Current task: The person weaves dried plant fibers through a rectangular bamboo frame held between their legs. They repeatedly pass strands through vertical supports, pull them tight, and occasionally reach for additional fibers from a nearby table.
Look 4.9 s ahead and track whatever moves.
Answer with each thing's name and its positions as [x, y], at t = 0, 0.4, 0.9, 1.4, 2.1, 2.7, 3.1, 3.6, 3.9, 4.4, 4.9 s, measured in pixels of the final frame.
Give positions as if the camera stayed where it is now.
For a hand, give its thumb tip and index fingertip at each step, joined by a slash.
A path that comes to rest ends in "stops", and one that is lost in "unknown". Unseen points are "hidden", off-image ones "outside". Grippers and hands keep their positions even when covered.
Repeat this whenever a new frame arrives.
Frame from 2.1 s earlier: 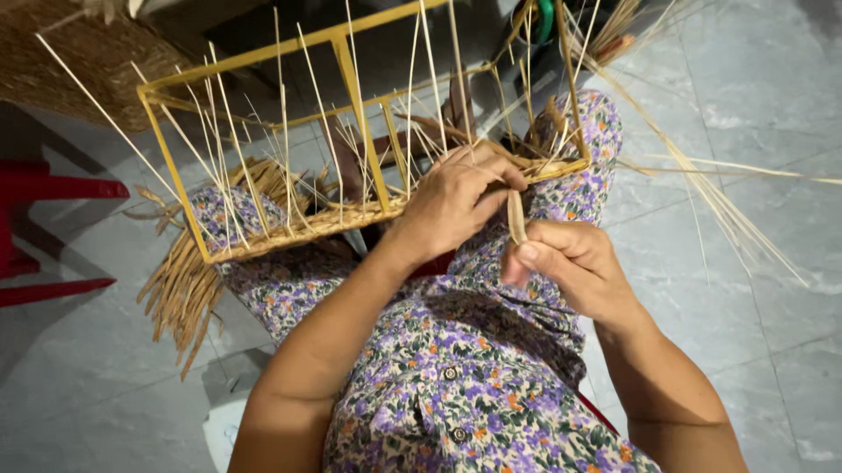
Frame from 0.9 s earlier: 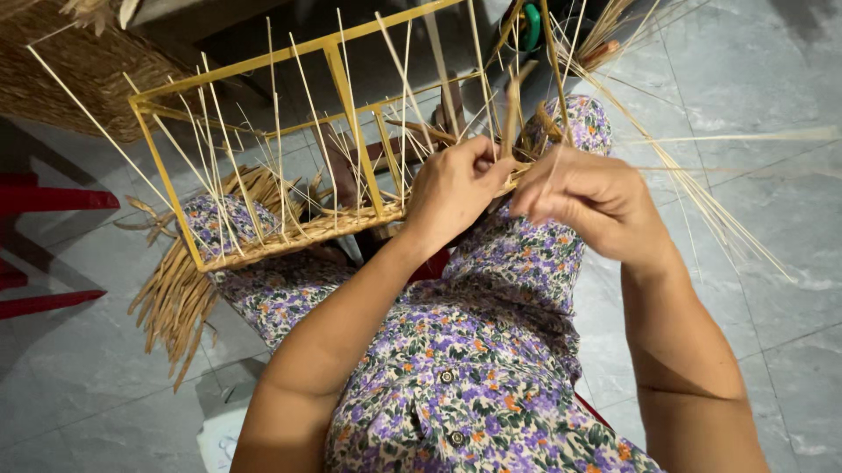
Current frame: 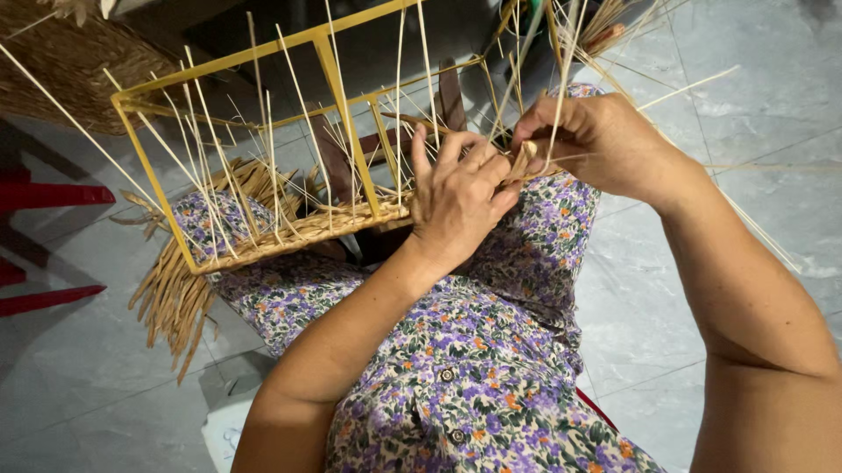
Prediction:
flat tan fiber strand: [524, 158] [520, 159] [520, 170] [519, 160] [528, 189] [523, 148] [525, 160] [530, 160] [524, 161] [530, 164] [533, 165]
left hand: [518, 190]/[509, 168] [512, 196]/[497, 157] [501, 193]/[498, 164] [515, 170]/[505, 169] [516, 180]/[521, 168] [516, 157]/[517, 164] [530, 194]/[514, 161] [525, 188]/[509, 154] [522, 189]/[509, 155] [522, 188]/[514, 164] [517, 180]/[508, 176]
right hand: [531, 162]/[524, 133] [522, 162]/[515, 144] [521, 173]/[516, 158] [522, 189]/[512, 199] [559, 201]/[542, 228] [531, 148]/[518, 125] [537, 150]/[525, 138] [532, 156]/[540, 136] [529, 158]/[542, 144] [543, 166]/[543, 149] [577, 178]/[586, 176]

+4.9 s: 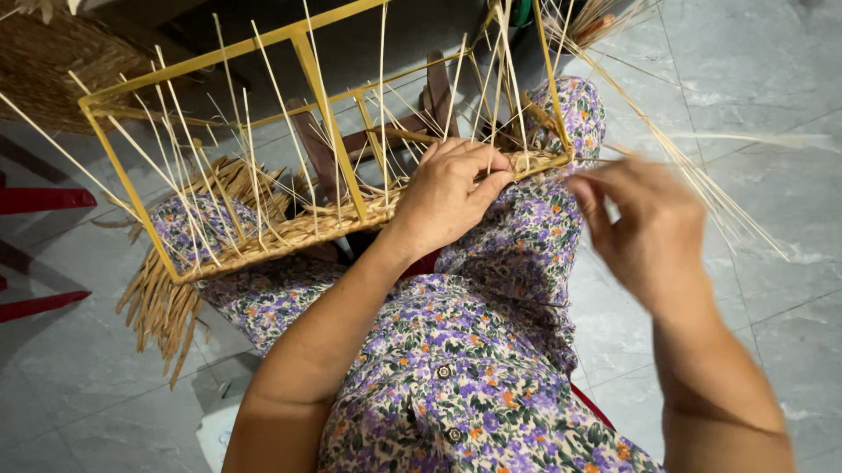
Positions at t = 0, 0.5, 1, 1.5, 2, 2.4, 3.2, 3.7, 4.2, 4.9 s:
yellow rectangular basket frame with partial weaving: [331, 141] [332, 144] [334, 145] [337, 145] [340, 141] [311, 149] [367, 156] [379, 159] [370, 155] [366, 149]
flat tan fiber strand: [524, 163] [544, 197] [531, 188] [552, 140] [550, 124] [559, 125] hidden hidden hidden hidden
left hand: [508, 178]/[499, 174] [508, 177]/[521, 153] [521, 197]/[524, 176] [546, 137]/[525, 147] [538, 132]/[530, 136] [499, 189]/[496, 157] outside outside outside outside
right hand: [569, 176]/[578, 174] [567, 211]/[563, 227] [551, 194]/[538, 212] [581, 148]/[571, 140] [553, 137]/[558, 134] [570, 122]/[570, 122] [592, 147]/[593, 150] [593, 165]/[590, 161] [584, 157]/[591, 153] [586, 146]/[585, 139]

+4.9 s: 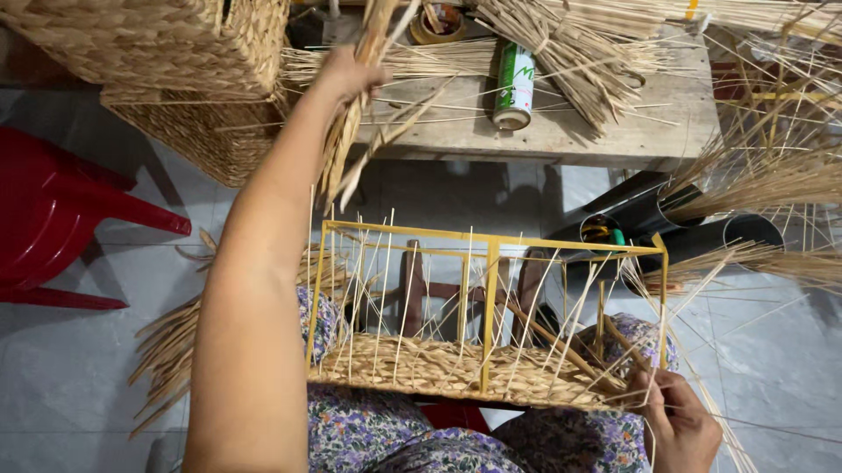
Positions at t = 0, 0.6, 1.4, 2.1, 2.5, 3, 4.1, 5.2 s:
loose bundle of long golden-brown fibers: [362, 66] [408, 111] [268, 115] [244, 320] [293, 327] [435, 370] [481, 432] [476, 434]
left hand: [413, 66]/[396, 54] [424, 140]/[401, 122] [263, 1]/[269, 11] [247, 194]/[290, 178] [350, 236]/[342, 258] [447, 370]/[443, 363] [470, 408]/[459, 361] [444, 379]/[452, 378]
right hand: [647, 380]/[645, 372] [660, 398]/[657, 395] [803, 372]/[832, 364] [436, 295]/[428, 287] [599, 388]/[589, 382] [451, 356]/[441, 345] [458, 408]/[445, 395] [468, 399]/[476, 384]

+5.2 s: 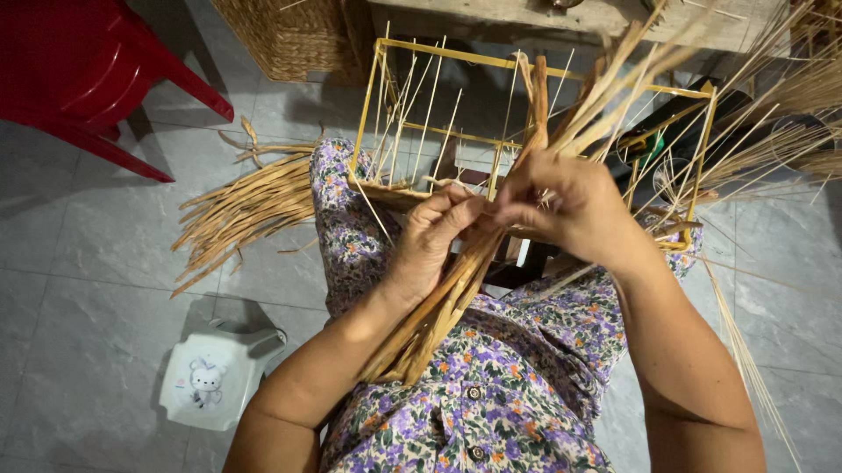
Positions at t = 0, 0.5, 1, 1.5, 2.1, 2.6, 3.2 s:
loose bundle of long golden-brown fibers: [507, 204] [506, 205] [511, 193] [506, 202] [505, 197] [497, 191] [492, 181]
left hand: [473, 209]/[480, 212] [488, 229]/[488, 220] [491, 240]/[490, 233] [468, 263]/[482, 269] [507, 209]/[510, 198] [483, 187]/[492, 188] [478, 205]/[480, 200]
right hand: [496, 215]/[505, 203] [496, 208]/[485, 195] [511, 188]/[509, 176] [528, 169]/[526, 161] [496, 180]/[491, 166] [514, 185]/[515, 159] [494, 188]/[482, 171]

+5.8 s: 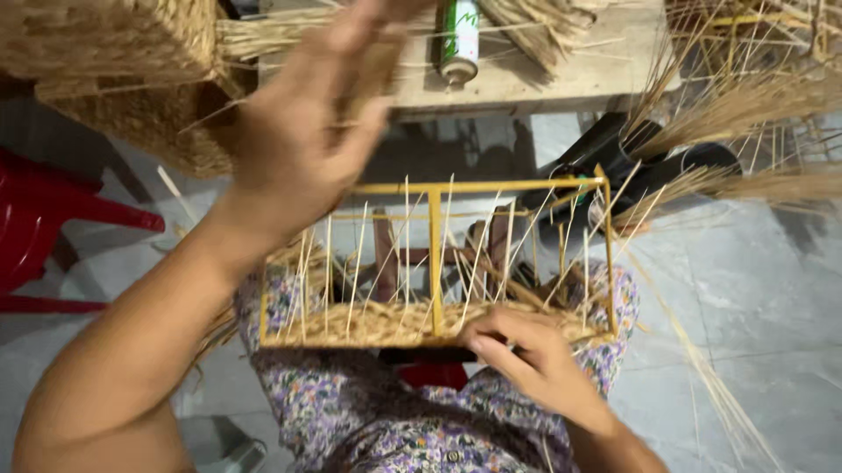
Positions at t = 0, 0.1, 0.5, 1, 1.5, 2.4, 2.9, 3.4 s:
yellow rectangular basket frame with partial weaving: [435, 269] [435, 271] [432, 296] [426, 302] [435, 288] [432, 274] stops
loose bundle of long golden-brown fibers: [375, 66] [429, 40] [434, 7] outside outside outside outside hidden
tied bundle of short pale fibers: [539, 26] [539, 26] [539, 26] outside outside [405, 174] [425, 224] [434, 220]
single pale fiber strip: hidden hidden hidden hidden hidden hidden [574, 197] [586, 182]
left hand: [391, 86]/[378, 21] [463, 31]/outside unknown
right hand: [478, 346]/[469, 345] [469, 331]/[463, 328] [468, 343]/[464, 343] [460, 355]/[465, 358] [472, 325]/[465, 326] [567, 188]/[565, 144] [594, 206]/[595, 190] [594, 218]/[608, 190]

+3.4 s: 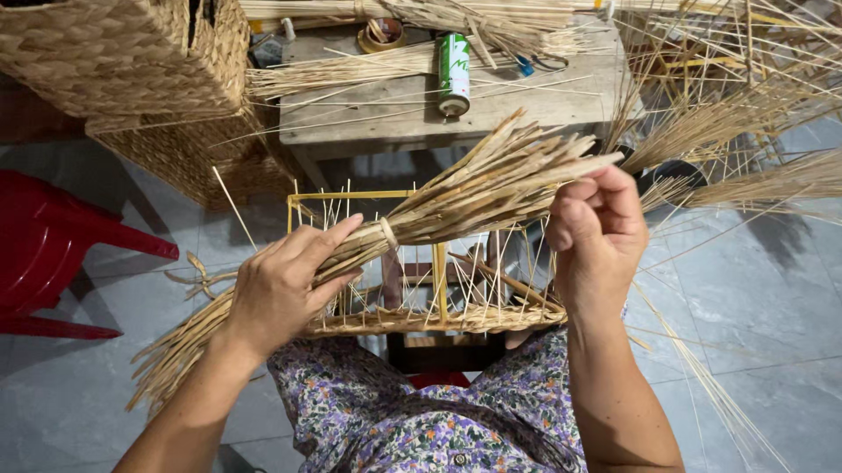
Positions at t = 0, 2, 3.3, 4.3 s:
yellow rectangular basket frame with partial weaving: [441, 267] [441, 267] [441, 267] [427, 252]
single pale fiber strip: [566, 172] [601, 397] [571, 429] [605, 318]
left hand: [351, 281]/[357, 216] [399, 51]/[388, 37] [521, 422]/[525, 408] [551, 312]/[546, 303]
right hand: [575, 201]/[584, 178] [725, 393]/[710, 384] [620, 441]/[613, 429] [607, 332]/[588, 306]

